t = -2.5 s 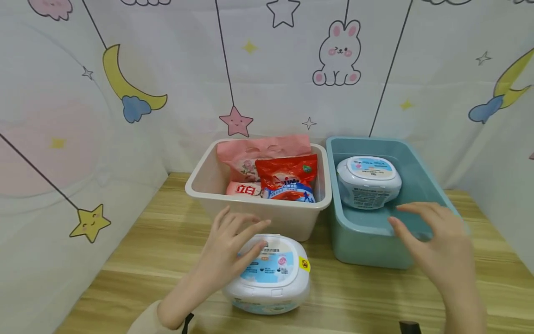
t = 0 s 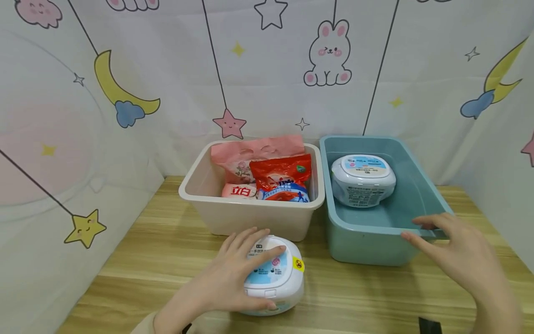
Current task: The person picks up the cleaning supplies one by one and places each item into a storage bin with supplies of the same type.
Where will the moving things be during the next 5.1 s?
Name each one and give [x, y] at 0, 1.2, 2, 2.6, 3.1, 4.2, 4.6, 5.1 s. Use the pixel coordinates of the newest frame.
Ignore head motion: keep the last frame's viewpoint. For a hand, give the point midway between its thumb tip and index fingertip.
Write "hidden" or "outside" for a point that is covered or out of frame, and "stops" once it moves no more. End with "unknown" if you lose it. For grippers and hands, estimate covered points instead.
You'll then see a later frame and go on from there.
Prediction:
white laundry pod tub with blue label and yellow sticker: [264, 274] [264, 273] [264, 274] [263, 273] [264, 272] [265, 267] [268, 264] [271, 257]
left hand: [276, 273] [276, 273] [275, 273] [274, 274] [275, 273] [275, 269] [277, 265] [281, 260]

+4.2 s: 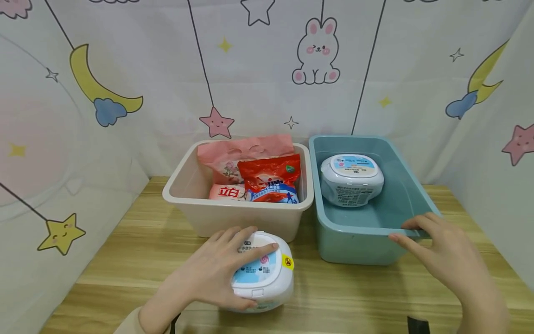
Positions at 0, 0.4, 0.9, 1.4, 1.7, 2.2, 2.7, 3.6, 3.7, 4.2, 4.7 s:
white laundry pod tub with blue label and yellow sticker: [254, 271] [256, 267] [260, 261] [267, 257] [274, 254] [286, 245] [300, 232] [319, 208] [322, 207] [342, 203] [351, 187]
left hand: [263, 272] [265, 269] [269, 264] [275, 261] [281, 258] [293, 251] [304, 236] [332, 210] [334, 209] [356, 204] [365, 185]

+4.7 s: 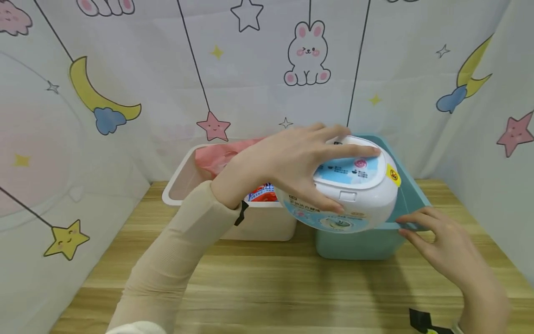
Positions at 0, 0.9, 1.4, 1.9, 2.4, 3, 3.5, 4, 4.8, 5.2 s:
white laundry pod tub with blue label and yellow sticker: [339, 183] [354, 172] [365, 170] [367, 174] [367, 182] [363, 190] [361, 195] [358, 202] stops
left hand: [352, 181] [369, 166] [379, 165] [383, 169] [383, 178] [379, 190] [378, 194] [373, 197] [365, 203] [358, 199]

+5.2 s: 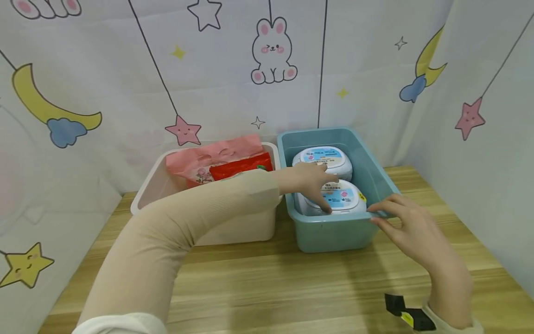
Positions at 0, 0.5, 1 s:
left hand: [330, 193] [322, 188] [312, 189]

